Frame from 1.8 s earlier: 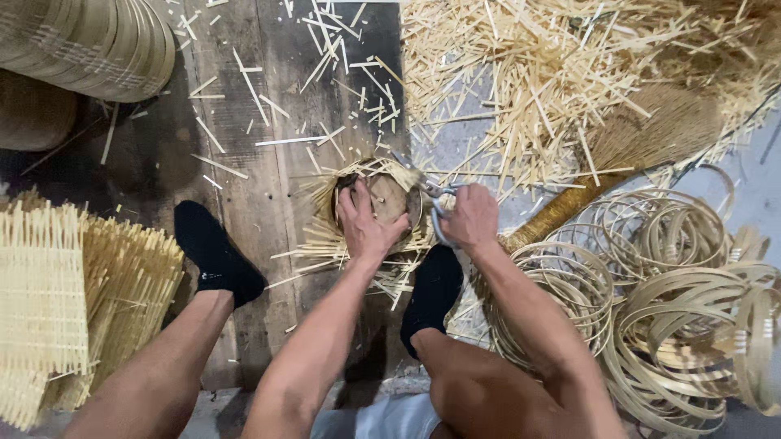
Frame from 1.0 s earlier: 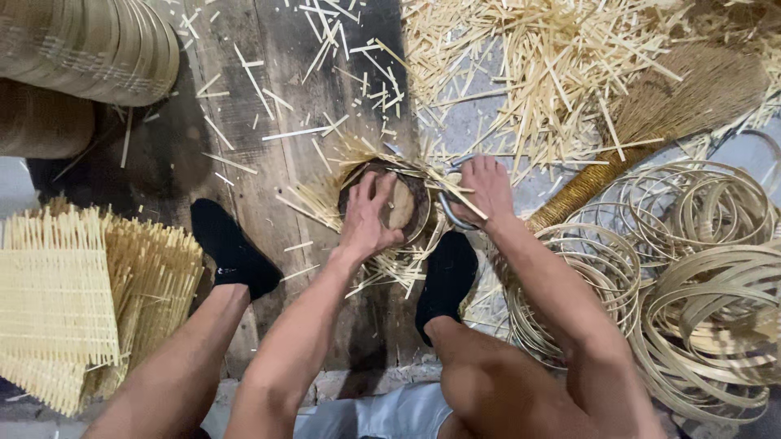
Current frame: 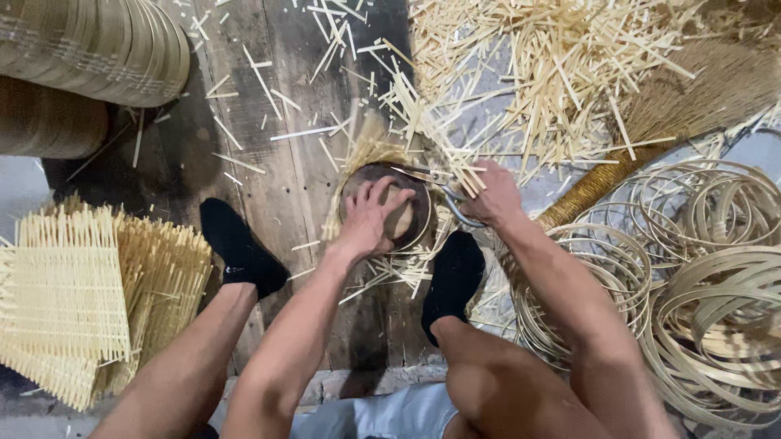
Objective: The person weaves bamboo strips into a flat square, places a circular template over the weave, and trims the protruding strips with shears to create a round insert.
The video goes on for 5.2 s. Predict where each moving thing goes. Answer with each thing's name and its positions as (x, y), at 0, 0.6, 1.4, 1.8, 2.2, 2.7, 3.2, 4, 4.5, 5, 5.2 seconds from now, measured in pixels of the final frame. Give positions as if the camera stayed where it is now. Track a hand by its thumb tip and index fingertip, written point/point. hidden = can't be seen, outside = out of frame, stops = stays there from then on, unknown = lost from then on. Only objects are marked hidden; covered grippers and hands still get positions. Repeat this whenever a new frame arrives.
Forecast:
large blue-handled shears: (445, 184) (449, 188) (449, 192) (449, 191) (450, 194) (446, 192) (443, 192) (527, 161) (510, 154) stops
round wooden template: (386, 207) (382, 210) (388, 211) (384, 211) (387, 214) (384, 217) (381, 217) (389, 219) (392, 226) stops
round woven bamboo tray with rim: (386, 205) (381, 206) (387, 209) (382, 209) (385, 212) (381, 215) (377, 216) (391, 215) (398, 217) (392, 220) (389, 225)
left hand: (391, 249)/(412, 189) (393, 247)/(404, 187) (387, 249)/(413, 200) (404, 240)/(399, 186) (402, 250)/(409, 196) (387, 257)/(407, 206) (401, 251)/(402, 194) (389, 194)/(368, 172) (398, 175)/(390, 170) (344, 206)/(339, 209) (350, 219)/(348, 216)
right hand: (460, 198)/(471, 184) (456, 198)/(477, 188) (450, 200)/(474, 178) (464, 197)/(477, 175) (471, 194)/(478, 178) (464, 205)/(479, 185) (458, 204)/(473, 180) (498, 186)/(523, 180) (427, 211)/(434, 215) (432, 219)/(435, 218) (432, 219)/(434, 222)

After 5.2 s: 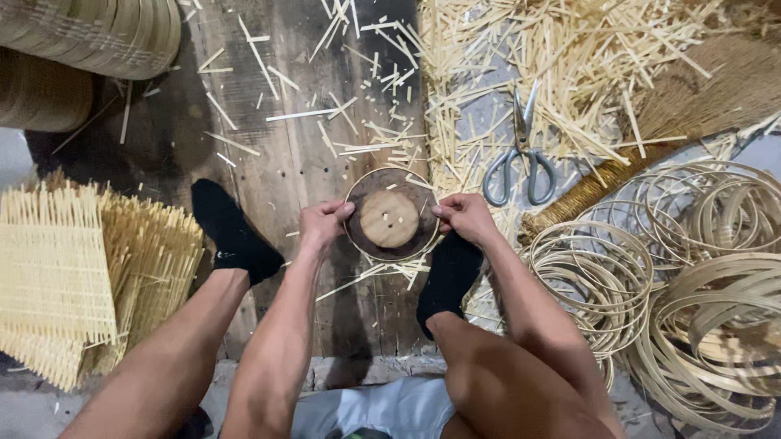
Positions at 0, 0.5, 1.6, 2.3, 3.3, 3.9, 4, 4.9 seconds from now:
round wooden template: (390, 215) (388, 199) (414, 213) (440, 207) (379, 153) hidden hidden hidden
round woven bamboo tray with rim: (392, 215) (387, 200) (384, 196) outside stops
woven bamboo mat: (51, 276) (51, 276) (51, 276) (51, 276) outside (374, 163) (374, 162) (369, 167)
left hand: (351, 207)/(350, 204) (375, 239)/(376, 234) (377, 190)/(373, 171) (330, 99)/(343, 103) (65, 242)/(65, 231) (389, 238)/(398, 205) (366, 206)/(349, 178) (333, 178)/(330, 151)
right hand: (435, 209)/(438, 212) (424, 222)/(425, 229) (418, 236)/(430, 199) (466, 221)/(464, 188) (429, 189)/(422, 192) (424, 176)/(425, 168) (422, 176)/(422, 168) (420, 179)/(420, 175)

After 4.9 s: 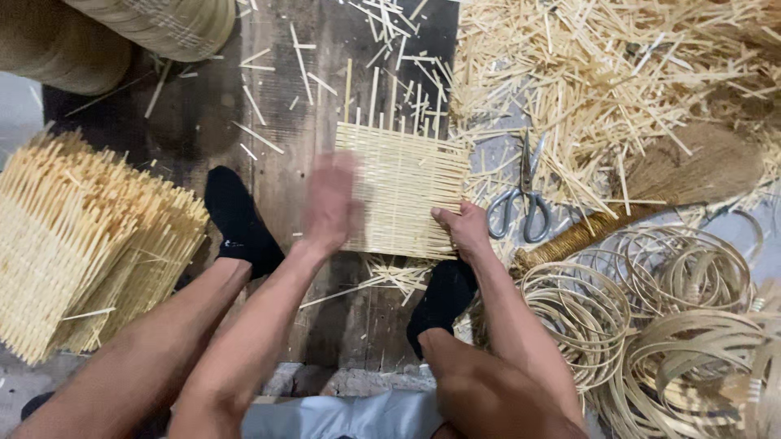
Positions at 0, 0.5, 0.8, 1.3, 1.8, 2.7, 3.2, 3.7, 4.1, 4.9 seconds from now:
woven bamboo mat: (398, 191) (408, 187) (409, 178) stops
bamboo hoop: hidden hidden hidden outside (691, 339) (485, 307) (448, 293) (417, 207) (411, 207) (402, 201)
left hand: (357, 197)/(361, 172) (377, 221)/(407, 199) (389, 237)/(407, 199) (401, 224)/(399, 184) (522, 231)/(522, 214) (464, 167)/(479, 243) (392, 151)/(411, 224) (335, 125)/(360, 145) (351, 133)/(346, 160) (342, 142)/(348, 161)
right hand: (433, 211)/(433, 208) (451, 210)/(466, 200) (637, 275)/(655, 270) outside outside (476, 249)/(477, 231) (428, 220)/(439, 220) (513, 159)/(480, 165) (505, 161)/(484, 189) (494, 160)/(465, 182)

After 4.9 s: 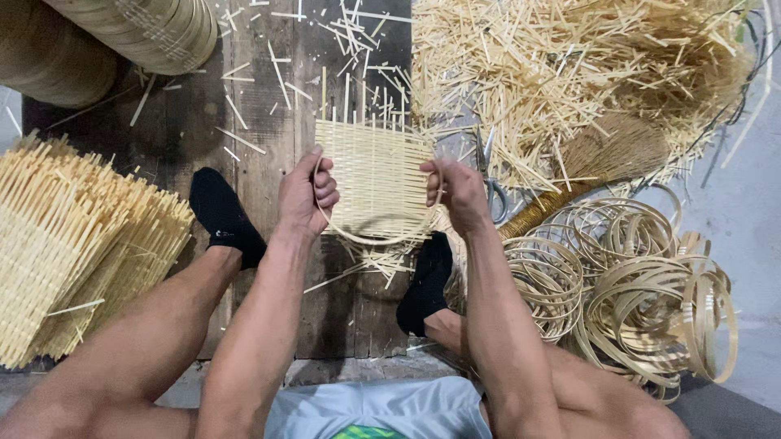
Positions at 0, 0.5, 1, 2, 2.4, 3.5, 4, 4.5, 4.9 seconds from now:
large blue-handled shears: (484, 178) (484, 178) (484, 178) (484, 178) (484, 178) (484, 178) (484, 178) (479, 187) (475, 197)
round wooden template: hidden hidden hidden hidden hidden hidden (381, 186) (370, 206) (375, 193)
woven bamboo mat: (375, 180) (375, 180) (375, 180) (375, 180) (371, 181) (372, 193) (383, 165) (377, 201) (382, 181)
bamboo hoop: (377, 198) (364, 192) (364, 188) (363, 192) (365, 191) (372, 199) (379, 169) (372, 205) (375, 190)
left hand: (319, 148)/(326, 165) (319, 190)/(315, 179) (322, 190)/(313, 183) (320, 193)/(312, 184) (324, 184)/(318, 175) (365, 153)/(361, 155) (371, 163)/(368, 143) (357, 220)/(363, 221) (387, 236)/(402, 179)
right hand: (452, 155)/(430, 177) (404, 190)/(409, 180) (408, 187)/(413, 181) (407, 188)/(408, 186) (378, 210)/(398, 172) (382, 155)/(381, 157) (526, 142)/(524, 144) (467, 221)/(490, 209) (468, 227)/(474, 223)

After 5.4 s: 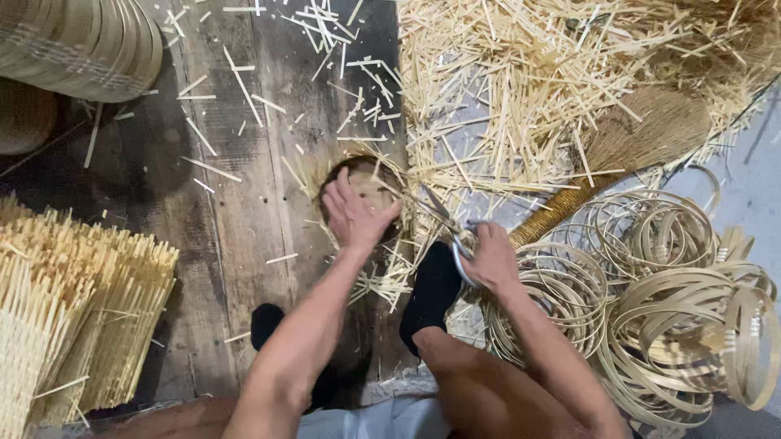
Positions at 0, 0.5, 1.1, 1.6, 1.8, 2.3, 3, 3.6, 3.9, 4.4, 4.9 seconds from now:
large blue-handled shears: (454, 228) (445, 198) (429, 197) (425, 199) (431, 200) (419, 194) (424, 197) (436, 197) (411, 196) (412, 195) (418, 195)
round wooden template: (365, 199) (374, 206) (365, 213) (368, 216) (367, 218) (368, 224) (363, 220) (361, 221) (355, 224) (360, 222) (363, 216)
woven bamboo mat: (362, 196) (375, 202) (365, 210) (369, 214) (367, 216) (369, 222) (363, 219) (361, 220) (356, 222) (360, 220) (364, 216)
bamboo hoop: (364, 198) (374, 205) (365, 212) (368, 215) (367, 217) (368, 224) (363, 220) (361, 221) (355, 223) (360, 221) (363, 216)
left hand: (400, 205)/(348, 168) (402, 220)/(364, 174) (385, 254)/(382, 181) (393, 239)/(371, 182) (385, 251)/(382, 189) (366, 266)/(395, 209) (375, 259)/(385, 203) (353, 266)/(388, 220) (342, 270)/(384, 231) (382, 249)/(367, 198) (382, 239)/(363, 196)
right hand: (454, 243)/(473, 225) (447, 215)/(478, 206) (457, 212)/(461, 200) (443, 210)/(451, 197) (438, 215)/(462, 200) (436, 213)/(454, 188) (442, 211)/(458, 199) (446, 212)/(464, 207) (426, 214)/(442, 196) (424, 212)/(441, 195) (428, 209)/(446, 190)

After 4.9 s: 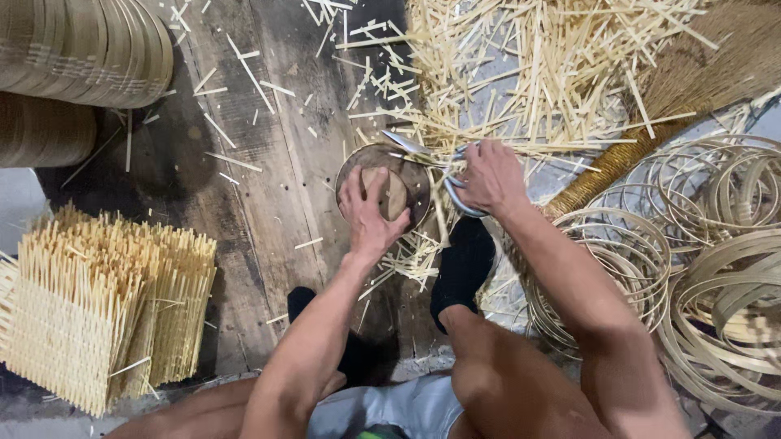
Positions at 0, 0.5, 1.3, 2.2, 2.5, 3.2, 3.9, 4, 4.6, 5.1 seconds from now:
large blue-handled shears: (438, 163) (443, 166) (524, 134) stops
round wooden template: (384, 190) (385, 197) (398, 210) (394, 203) (392, 195) (412, 195) (467, 195) (469, 198) (397, 188) (374, 166)
woven bamboo mat: (384, 190) (385, 197) (400, 208) (393, 207) (390, 199) (399, 188) (362, 215) (339, 158) (257, 12) outside
bamboo hoop: (384, 190) (385, 197) (400, 208) (393, 207) (390, 199) (402, 192) (362, 215) (339, 158) (257, 12) outside
left hand: (407, 212)/(382, 169) (388, 233)/(397, 181) (396, 162)/(393, 156) (355, 209)/(353, 205) (371, 230)/(374, 228) (399, 225)/(384, 191) (328, 221)/(326, 222) (318, 171)/(326, 176) (363, 194)/(353, 179) (132, 322)/(37, 291)
right hand: (455, 177)/(474, 153) (466, 177)/(478, 159) (432, 193)/(441, 186) (438, 202)/(442, 205) (431, 218)/(433, 222) (412, 214)/(436, 178) (487, 215)/(480, 186) (489, 214)/(482, 188) (432, 187)/(416, 189) (409, 187)/(404, 203)

